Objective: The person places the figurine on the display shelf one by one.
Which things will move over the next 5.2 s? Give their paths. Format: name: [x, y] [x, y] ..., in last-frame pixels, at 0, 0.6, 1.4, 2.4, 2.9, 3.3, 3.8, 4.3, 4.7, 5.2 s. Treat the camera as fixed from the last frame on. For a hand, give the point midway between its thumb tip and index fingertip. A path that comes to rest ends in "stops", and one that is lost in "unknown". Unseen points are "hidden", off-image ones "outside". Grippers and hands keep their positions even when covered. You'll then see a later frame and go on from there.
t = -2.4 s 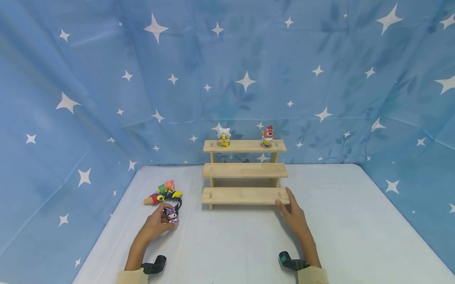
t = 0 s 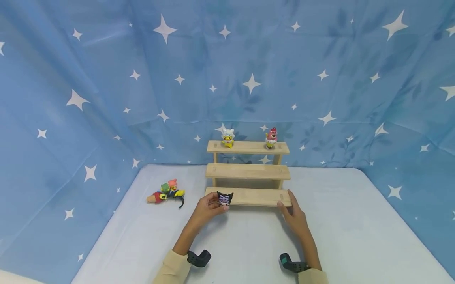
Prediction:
black and purple Kuromi figurine: [225, 200] [253, 189] [268, 176] [271, 168] stops
left hand: [230, 203] [259, 193] [272, 178] [274, 171] stops

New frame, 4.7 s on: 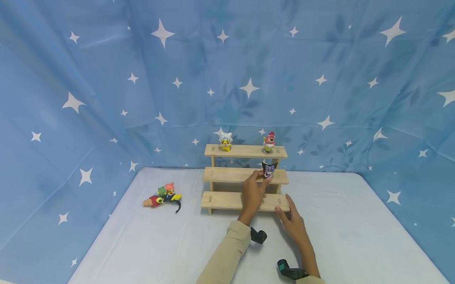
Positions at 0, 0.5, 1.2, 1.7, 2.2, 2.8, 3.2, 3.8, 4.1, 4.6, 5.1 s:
left hand: [272, 176] [272, 174] [272, 173] [272, 173] [266, 175] [248, 178] [212, 177] [185, 190] [178, 196] stops

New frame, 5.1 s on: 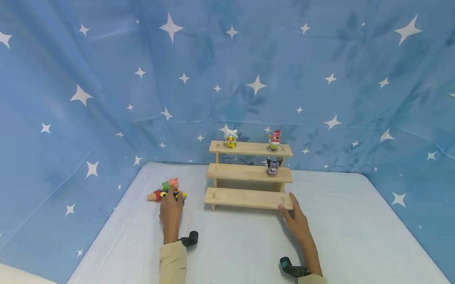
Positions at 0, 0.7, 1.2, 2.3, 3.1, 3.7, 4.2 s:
dark-hooded Pikachu figurine: [177, 196] [176, 195] [179, 195] [192, 175] [215, 173] [227, 169] [229, 166]
left hand: [181, 192] [184, 194] [183, 194] [194, 175] [220, 175] [229, 170] [232, 168]

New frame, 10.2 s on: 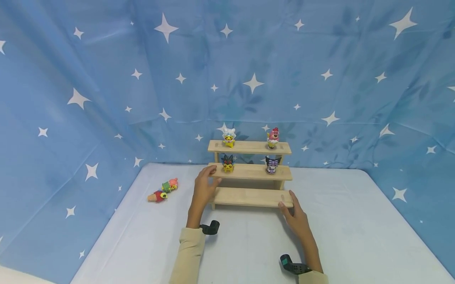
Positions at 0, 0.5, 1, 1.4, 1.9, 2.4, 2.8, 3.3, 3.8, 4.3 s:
pink-hooded Pikachu figurine with green cape: [170, 185] [170, 185] [170, 185] [170, 185] [171, 184] [174, 185] [180, 185] [190, 191] [186, 194] [187, 188]
left hand: [222, 172] [209, 175] [192, 179] [176, 188] [173, 188] [176, 187] [184, 186] [196, 194] [191, 186] [192, 179]

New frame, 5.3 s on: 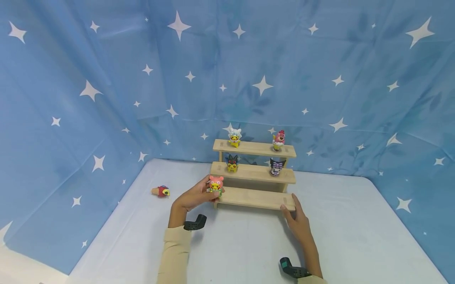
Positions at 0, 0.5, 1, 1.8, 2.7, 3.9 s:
pink-hooded Pikachu figurine with green cape: [215, 186] [243, 192] [264, 197] [273, 193] stops
left hand: [223, 187] [252, 195] [271, 202] [279, 196] stops

